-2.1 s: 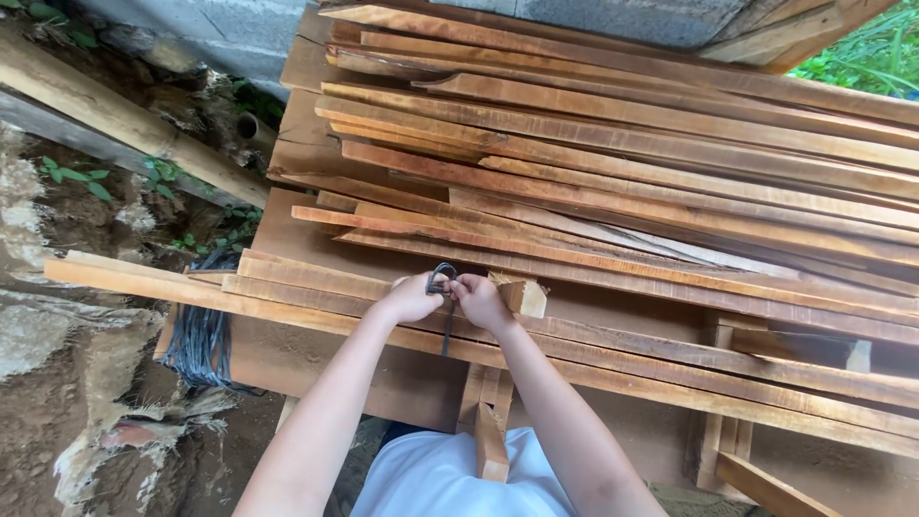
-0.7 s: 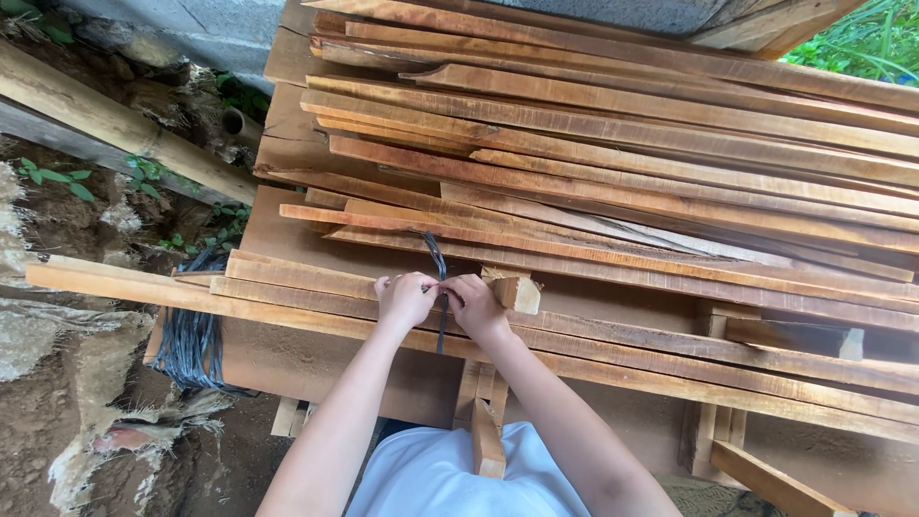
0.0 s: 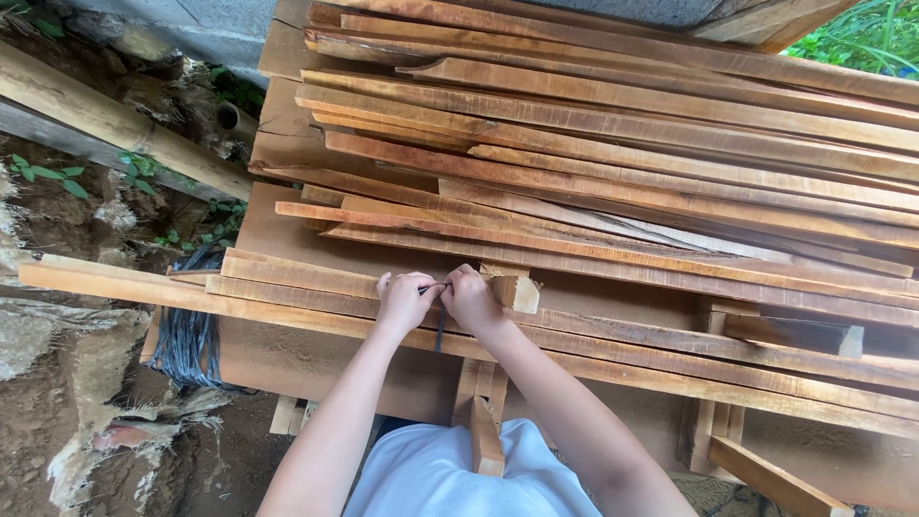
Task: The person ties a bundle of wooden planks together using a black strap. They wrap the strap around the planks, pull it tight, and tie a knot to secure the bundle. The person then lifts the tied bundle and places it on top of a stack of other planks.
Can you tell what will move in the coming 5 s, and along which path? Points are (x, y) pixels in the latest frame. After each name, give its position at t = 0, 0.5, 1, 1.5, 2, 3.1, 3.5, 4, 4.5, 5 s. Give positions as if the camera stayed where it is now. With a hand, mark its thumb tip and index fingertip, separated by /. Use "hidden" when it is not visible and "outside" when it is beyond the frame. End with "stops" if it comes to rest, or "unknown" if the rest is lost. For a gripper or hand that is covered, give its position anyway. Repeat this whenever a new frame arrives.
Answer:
black strap: (441, 293) (445, 293) (441, 291) (446, 294) (445, 293) (445, 284) (449, 276) (448, 277) (449, 288) (449, 288)
left hand: (437, 290)/(440, 287) (436, 289)/(440, 287) (437, 289)/(440, 288) (440, 287)/(442, 287) (439, 285)/(440, 286) (443, 267)/(433, 260) (449, 280)/(443, 283) (452, 290)/(444, 292) (445, 312)/(440, 281) (435, 354)/(440, 286)
right hand: (448, 289)/(448, 288) (446, 292)/(448, 279) (449, 292)/(448, 288) (443, 298)/(454, 292) (453, 296)/(461, 299) (446, 273)/(447, 274) (451, 256)/(443, 264) (454, 247)/(446, 253) (444, 323)/(459, 282) (462, 360)/(465, 296)

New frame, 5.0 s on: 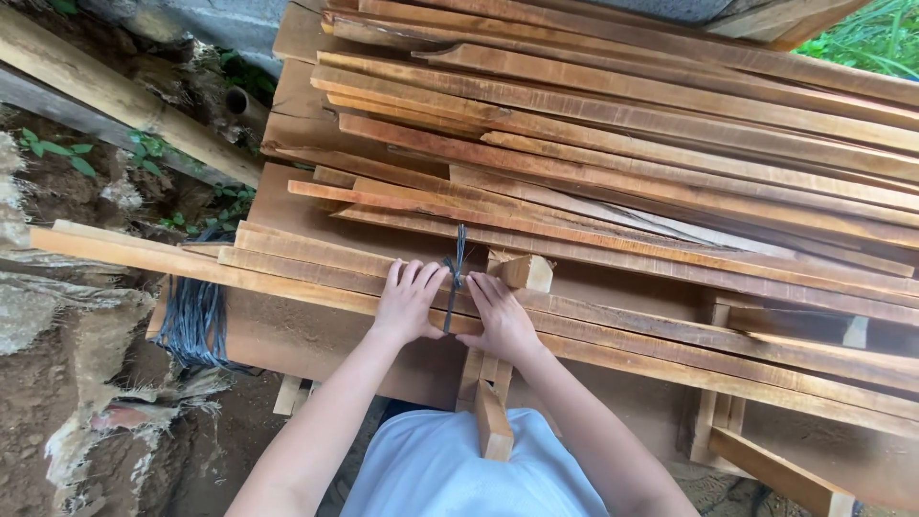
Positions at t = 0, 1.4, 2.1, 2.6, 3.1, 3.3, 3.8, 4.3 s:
black strap: hidden hidden hidden hidden (199, 304) (199, 309) (283, 325) (420, 373)
bundle of wooden planks: (574, 333) (539, 325) stops
left hand: (437, 337)/(445, 268) (173, 335)/(175, 330) (202, 309)/(204, 306) (201, 311)/(199, 305) (201, 312)/(198, 305) (197, 315)/(193, 310) (231, 325)/(241, 319) (365, 370)/(373, 367)
right hand: (464, 342)/(470, 279) (203, 322)/(205, 313) (197, 298)/(215, 297) (208, 295)/(230, 290) (202, 297)/(203, 304) (197, 306)/(201, 318) (274, 318)/(273, 321) (415, 367)/(401, 373)

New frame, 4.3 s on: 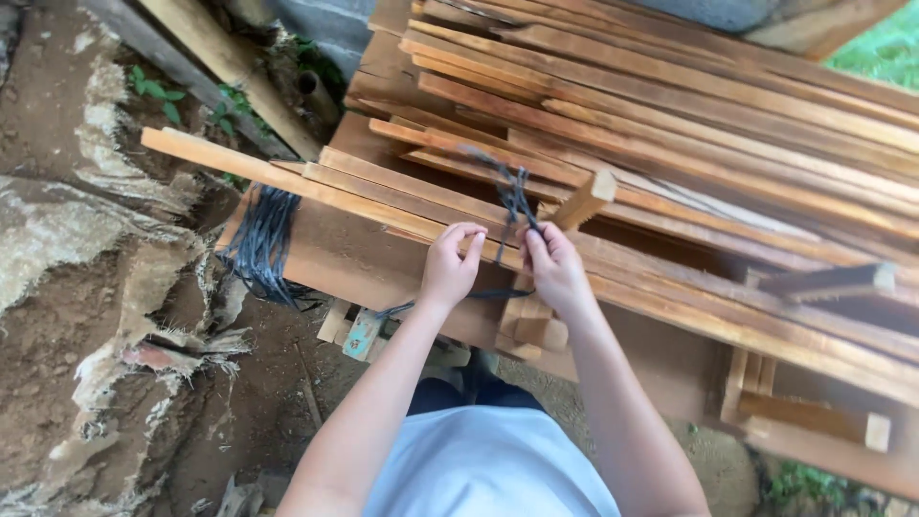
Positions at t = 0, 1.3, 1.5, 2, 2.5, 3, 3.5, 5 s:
black strap: (534, 237) (702, 277) (702, 274) (708, 274) (707, 278) (742, 277) (717, 334) (720, 334)
left hand: (481, 237)/(488, 236) (649, 326)/(664, 263) (650, 319)/(665, 259) (647, 322)/(666, 260) (646, 324)/(666, 263) (646, 323)/(664, 262) (711, 287)/(674, 269) (658, 327)/(687, 269)
right hand: (530, 231)/(517, 237) (703, 288)/(704, 289) (702, 285)/(703, 284) (711, 285)/(709, 287) (710, 287)/(709, 289) (742, 289)/(736, 281) (727, 312)/(684, 339) (722, 291)/(680, 311)

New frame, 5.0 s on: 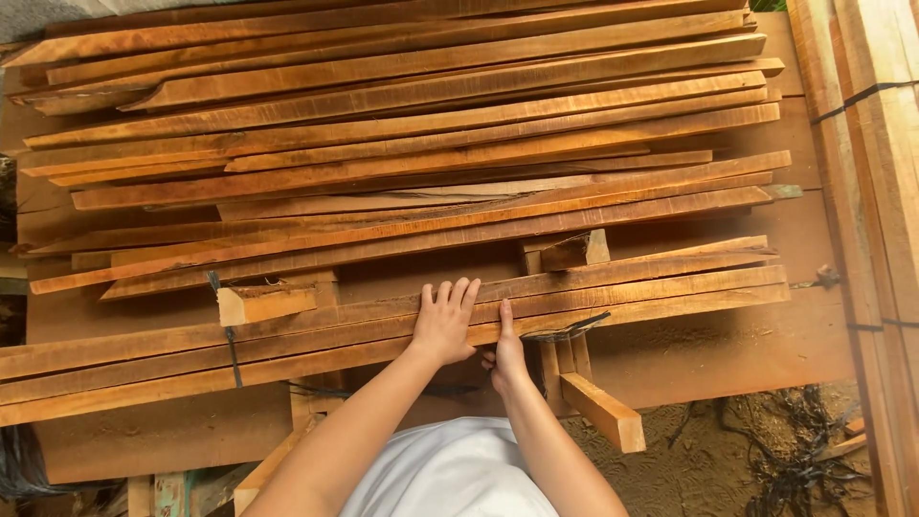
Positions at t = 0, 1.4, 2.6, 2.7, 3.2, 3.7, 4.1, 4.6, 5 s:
black strap: (524, 340) (441, 332) (475, 362) (473, 366) (475, 387) (482, 381) (482, 367) (490, 358) (483, 317)
left hand: (469, 352)/(474, 281) (435, 306)/(457, 319) (440, 293)/(445, 285) (447, 282)/(447, 275) (504, 290)/(476, 295) (495, 259)/(497, 273) (486, 263)/(487, 283) (475, 261)/(474, 279) (469, 266)/(477, 285)
right hand: (506, 298)/(489, 322) (489, 342)/(479, 360) (477, 346)/(472, 360) (488, 348)/(485, 348) (501, 335)/(499, 333) (497, 339)/(500, 329) (494, 341)/(490, 333) (500, 360)/(487, 367) (502, 348)/(502, 371)

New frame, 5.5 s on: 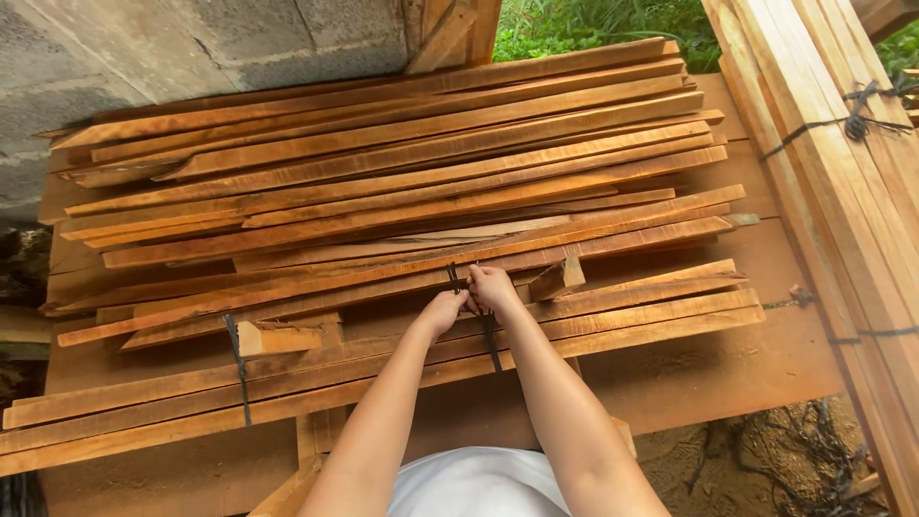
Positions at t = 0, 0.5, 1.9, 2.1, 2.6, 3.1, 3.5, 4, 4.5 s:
black strap: (484, 316) (470, 305) (486, 305) (497, 307) (506, 314) (474, 306) (478, 313) (476, 303) (479, 298)
left hand: (470, 292)/(480, 309) (461, 286)/(470, 300) (475, 305)/(478, 306) (478, 298)/(476, 317) (477, 296)/(475, 315) (477, 290)/(482, 303) (470, 289)/(483, 305) (479, 295)/(484, 278) (477, 261)/(463, 245)
right hand: (474, 265)/(470, 282) (467, 328)/(472, 312) (480, 292)/(474, 299) (499, 314)/(485, 315) (513, 319)/(500, 351) (460, 254)/(456, 266) (479, 328)/(480, 322) (479, 305)/(476, 305) (474, 295)/(473, 313)

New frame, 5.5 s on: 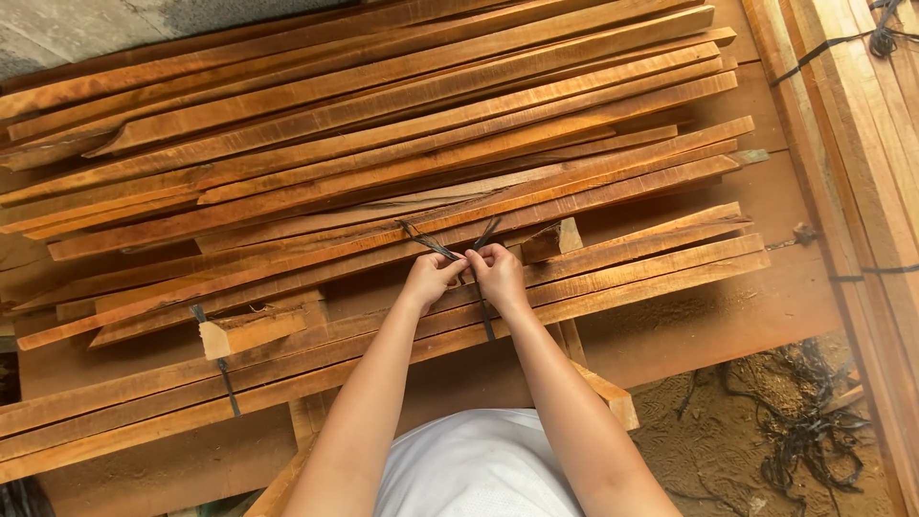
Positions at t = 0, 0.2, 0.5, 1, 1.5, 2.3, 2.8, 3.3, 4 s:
black strap: (470, 266) (468, 266) (468, 265) (467, 271) (469, 269) (461, 286) (462, 303) (463, 305) (471, 295)
left hand: (467, 263)/(466, 257) (465, 262)/(464, 256) (469, 268)/(467, 264) (468, 261)/(467, 256) (458, 251)/(462, 256) (463, 247)/(455, 271) (462, 276)/(457, 291) (463, 275)/(456, 290) (467, 288)/(464, 286)
right hand: (468, 255)/(473, 262) (468, 277)/(470, 262) (480, 271)/(468, 264) (470, 281)/(470, 270) (466, 265)/(457, 262) (465, 307)/(472, 308) (463, 310)/(471, 312) (465, 311)/(472, 313) (472, 311)/(477, 313)

